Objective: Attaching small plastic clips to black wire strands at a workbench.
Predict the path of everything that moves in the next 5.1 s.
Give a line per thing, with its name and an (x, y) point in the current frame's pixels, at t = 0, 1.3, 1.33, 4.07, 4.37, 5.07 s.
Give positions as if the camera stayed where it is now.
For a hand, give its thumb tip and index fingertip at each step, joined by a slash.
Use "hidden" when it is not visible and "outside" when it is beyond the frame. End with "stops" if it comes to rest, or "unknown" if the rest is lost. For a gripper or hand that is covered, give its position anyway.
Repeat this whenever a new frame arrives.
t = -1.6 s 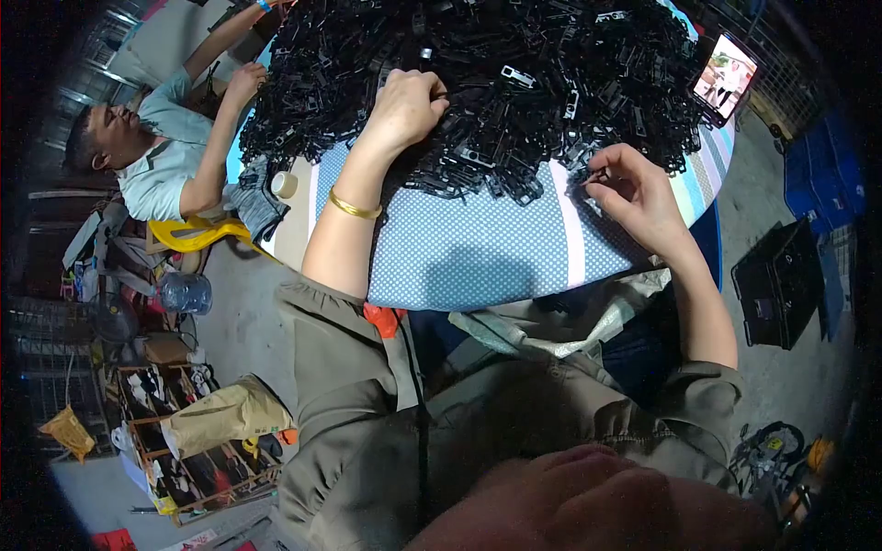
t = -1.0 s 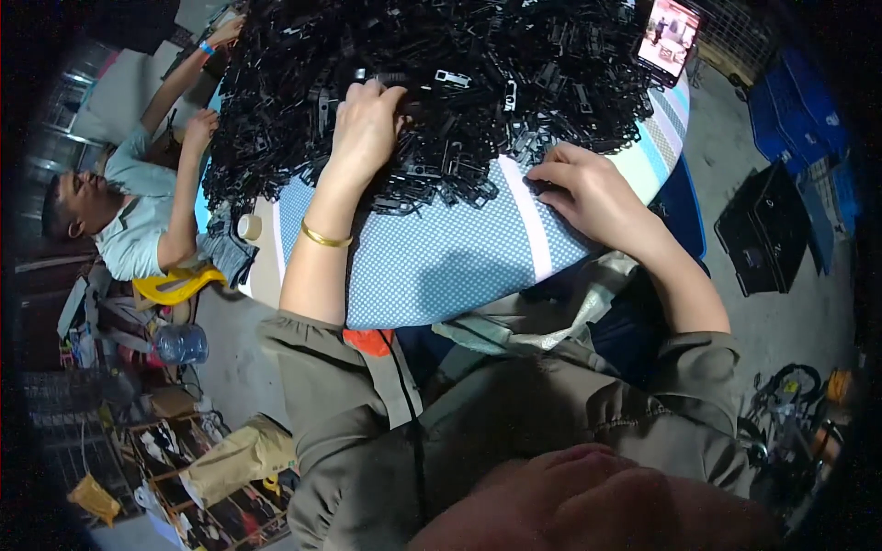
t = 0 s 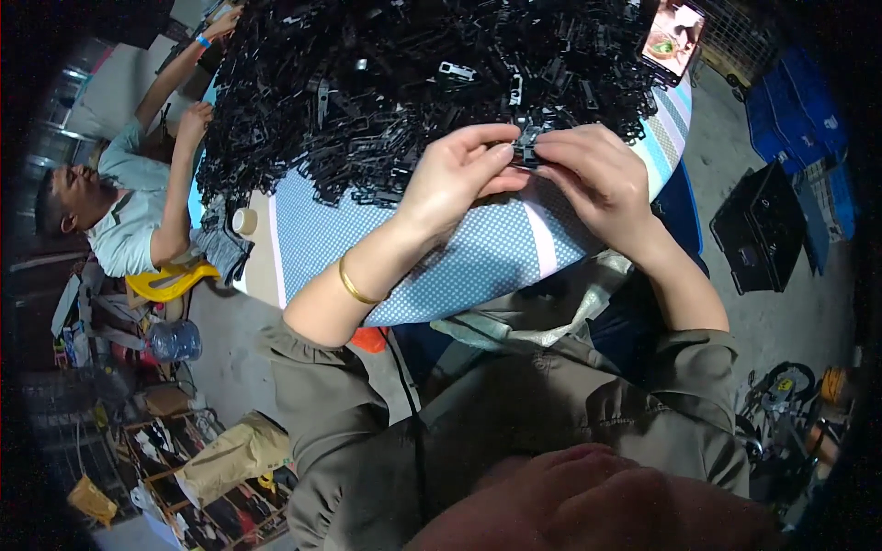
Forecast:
black plastic clip body: (507, 149) (513, 172) (514, 172) (557, 216) (563, 232) (549, 208)
left hand: (504, 146)/(513, 131) (512, 164)/(528, 150) (515, 166)/(531, 152) (555, 220)/(569, 183) (564, 241)/(582, 218) (551, 212)/(562, 197)
right hand: (550, 172)/(547, 147) (544, 191)/(532, 170) (544, 191)/(532, 170) unknown

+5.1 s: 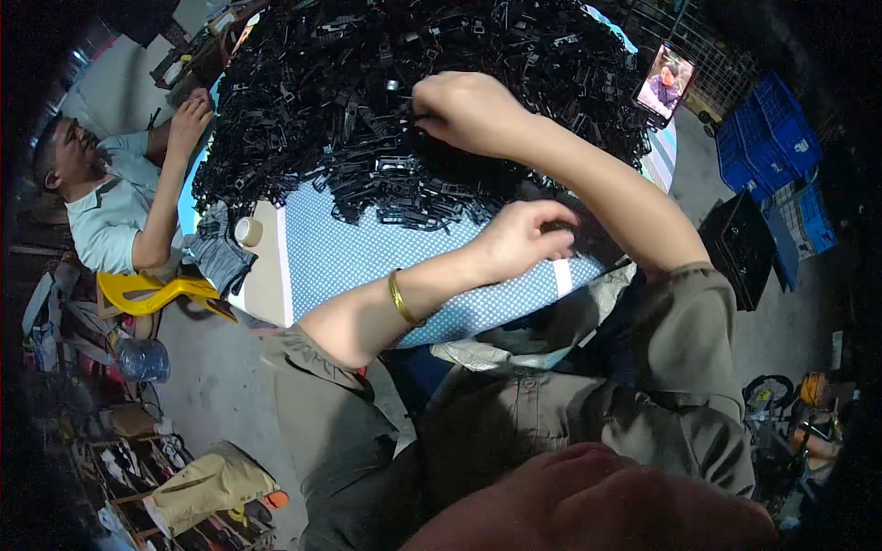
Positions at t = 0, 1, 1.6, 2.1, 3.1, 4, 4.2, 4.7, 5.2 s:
black plastic clip body: (565, 234) (540, 185) (544, 187) (622, 250) hidden hidden hidden hidden hidden
black slotted plastic strip: (418, 116) (554, 179) (552, 182) (624, 246) hidden hidden hidden hidden hidden
black plastic clip body: hidden hidden hidden hidden (498, 139) (530, 180) (534, 181) (546, 178) (538, 180)
left hand: (568, 238)/(575, 225) (520, 178)/(532, 166) (541, 188)/(539, 159) (524, 158)/(522, 121) (509, 149)/(507, 127) (534, 194)/(533, 167) (536, 195)/(539, 169) (535, 182)/(545, 165) (537, 180)/(547, 164)
right hand: (433, 119)/(431, 104) (568, 204)/(561, 164) (566, 201)/(556, 171) (629, 257)/(617, 237) (563, 187)/(559, 166) (568, 193)/(568, 178) (571, 193)/(570, 177) (577, 192)/(574, 176) (567, 200)/(559, 184)

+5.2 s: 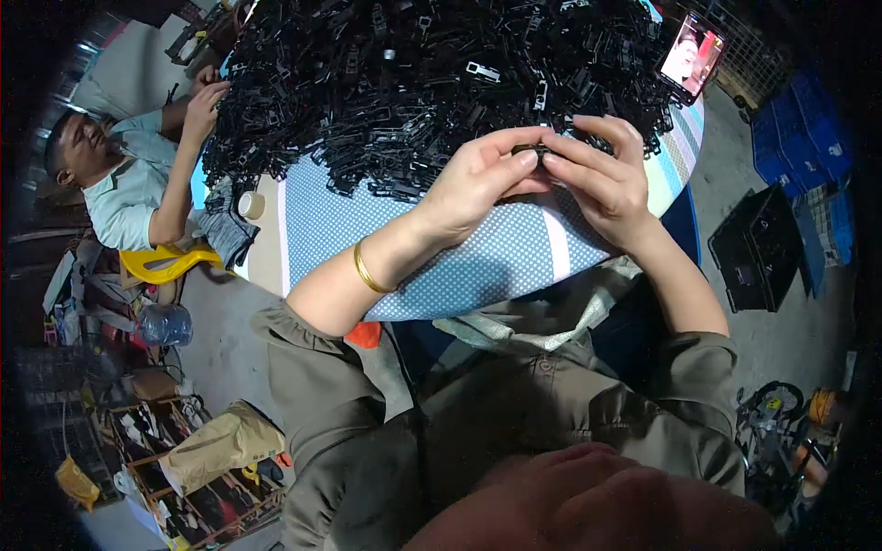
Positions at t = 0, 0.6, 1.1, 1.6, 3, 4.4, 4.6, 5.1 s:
black plastic clip body: (533, 154) (567, 207) (566, 179) (533, 148) (549, 164) hidden hidden hidden
black slotted plastic strip: hidden hidden (478, 7) (557, 151) (556, 158) hidden hidden hidden
black plastic clip body: hidden hidden hidden hidden hidden (386, 70) (379, 64) (546, 159)
left hand: (530, 154)/(546, 136) (558, 203)/(573, 176) (548, 175)/(560, 158) (514, 143)/(527, 126) (530, 161)/(541, 144) (394, 81)/(369, 59) (400, 65)/(379, 38) (525, 154)/(532, 138)
right hand: (566, 177)/(555, 159) outside (483, 8)/outside (568, 171)/(562, 136) (566, 178)/(561, 145) (597, 213)/(592, 194) (596, 173)/(573, 150) (591, 173)/(585, 134)

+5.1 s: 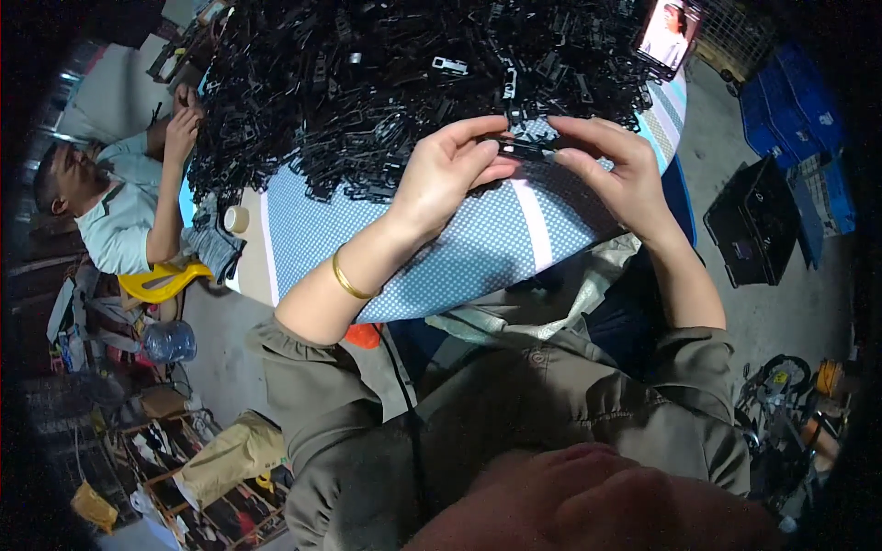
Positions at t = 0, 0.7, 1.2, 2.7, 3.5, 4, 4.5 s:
black plastic clip body: (520, 147) (511, 150) (518, 162) (545, 208) (514, 141) (502, 146) (521, 159)
black slotted plastic strip: hidden hidden hidden outside (531, 133) (514, 140) (526, 152)
small plastic clip insert: (547, 152) (528, 149) hidden hidden hidden hidden hidden
left hand: (497, 144)/(505, 127) (500, 151)/(510, 135) (502, 155)/(516, 145) (549, 218)/(563, 204) (485, 135)/(499, 123) (494, 144)/(498, 122) (514, 163)/(517, 127)
right hand: (567, 157)/(558, 118) (552, 169)/(541, 140) (552, 188)/(536, 162) outside (553, 149)/(544, 122) (543, 165)/(535, 137) (543, 177)/(528, 146)

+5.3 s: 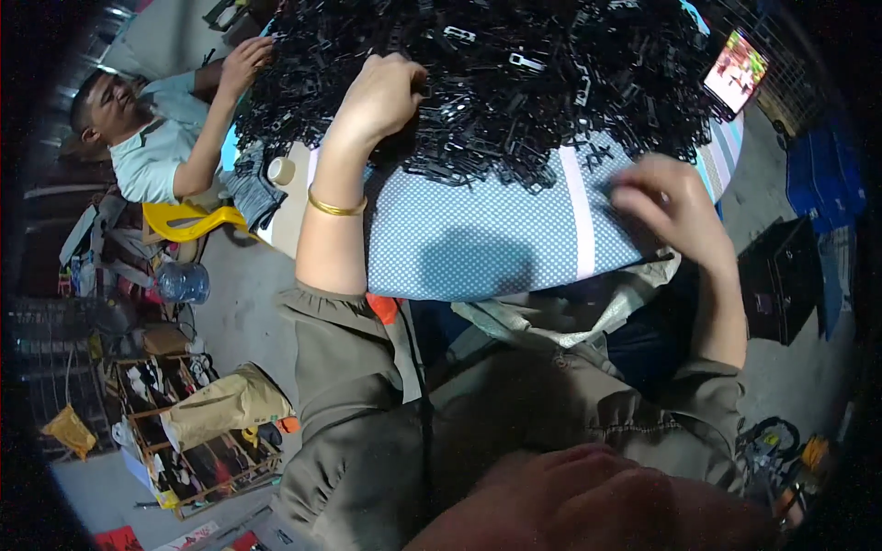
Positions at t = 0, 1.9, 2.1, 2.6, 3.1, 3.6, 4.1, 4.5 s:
black plastic clip body: (419, 85) (569, 153) (571, 153) (573, 163) (571, 150) (566, 143) (543, 134) (564, 151)
left hand: (407, 92)/(416, 73) (564, 168)/(560, 139) (567, 170)/(562, 139) (573, 168)/(570, 122) (569, 145)/(573, 116) (566, 140)/(574, 117) (564, 138)/(547, 96) (580, 162)/(577, 125)
right hand: (623, 203)/(622, 183) (609, 156)/(605, 162) (608, 159)/(611, 166) (585, 180)/(613, 190) (601, 164)/(596, 150) (598, 152)/(590, 150) (539, 42)/(517, 21) outside

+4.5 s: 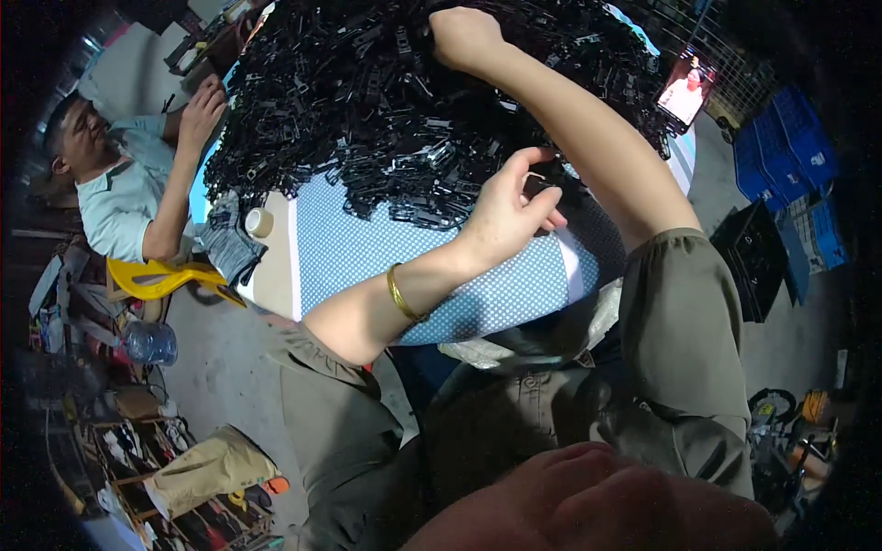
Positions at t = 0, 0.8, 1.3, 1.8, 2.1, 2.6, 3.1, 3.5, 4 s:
black plastic clip body: (543, 185) (552, 174) (557, 200) (549, 194) (550, 196) (554, 200) (624, 286) hidden hidden
black slotted plastic strip: (430, 39) (583, 163) (561, 189) (554, 189) (554, 191) (559, 194) (628, 282) hidden hidden
left hand: (560, 194)/(552, 159) (531, 173)/(540, 159) (546, 200)/(558, 190) (538, 191)/(549, 173) (546, 202)/(548, 175) (555, 199)/(552, 158) (474, 113)/(473, 92) (415, 119)/(414, 110) (377, 93)/(355, 87)
right hand: (445, 37)/(446, 36) (585, 167)/(582, 138) (575, 196)/(566, 175) (577, 199)/(575, 185) (575, 207)/(574, 191) (585, 212)/(570, 187) (633, 285)/(622, 266) (577, 206)/(572, 179) (568, 207)/(571, 189)

